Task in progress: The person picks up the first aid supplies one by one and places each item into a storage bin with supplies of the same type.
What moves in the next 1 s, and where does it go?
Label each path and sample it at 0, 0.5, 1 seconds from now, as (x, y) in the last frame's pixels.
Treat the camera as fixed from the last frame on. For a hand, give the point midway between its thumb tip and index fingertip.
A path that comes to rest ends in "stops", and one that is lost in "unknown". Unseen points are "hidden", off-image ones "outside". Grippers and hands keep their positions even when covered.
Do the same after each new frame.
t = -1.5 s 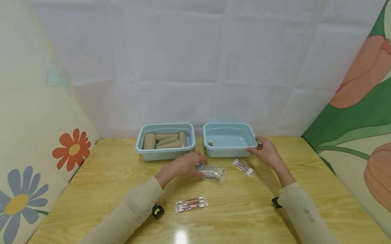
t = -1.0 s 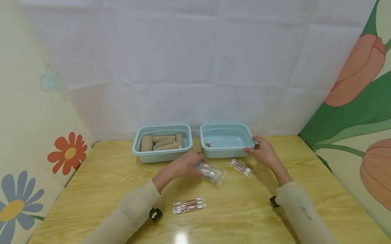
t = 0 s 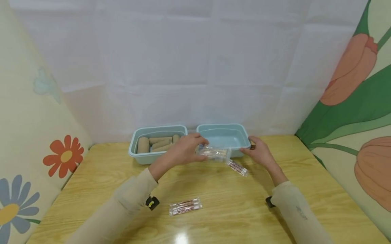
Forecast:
clear bag of cotton swabs: (214, 153) (218, 147) (219, 142)
left hand: (196, 151) (200, 145) (203, 140)

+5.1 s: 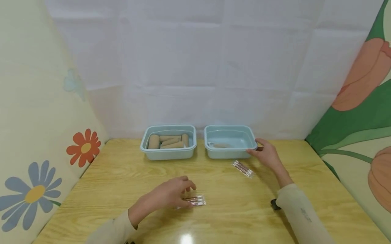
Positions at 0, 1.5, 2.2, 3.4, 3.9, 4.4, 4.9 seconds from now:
pack of red-brown iodine swabs: (190, 201) (190, 195) (193, 185) (218, 154) (225, 146) (217, 137) (211, 134)
left hand: (182, 197) (180, 193) (182, 184) (209, 154) (216, 142) (206, 133) (200, 131)

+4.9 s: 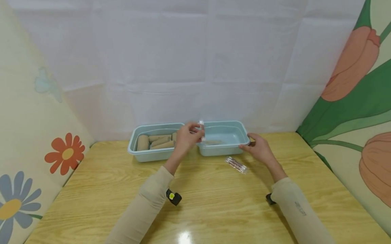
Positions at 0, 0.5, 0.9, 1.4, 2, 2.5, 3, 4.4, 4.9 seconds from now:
pack of red-brown iodine swabs: (202, 131) (209, 140) stops
left hand: (191, 129) (189, 128) (197, 130) (209, 139) (218, 155) (220, 161) (218, 165) (215, 168) (214, 166)

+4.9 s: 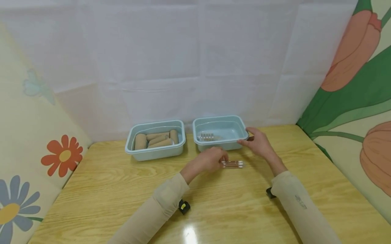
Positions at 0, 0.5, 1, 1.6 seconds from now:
pack of red-brown iodine swabs: (232, 164) (230, 153) (222, 140) (211, 130)
left hand: (212, 163) (211, 153) (203, 141) (195, 134)

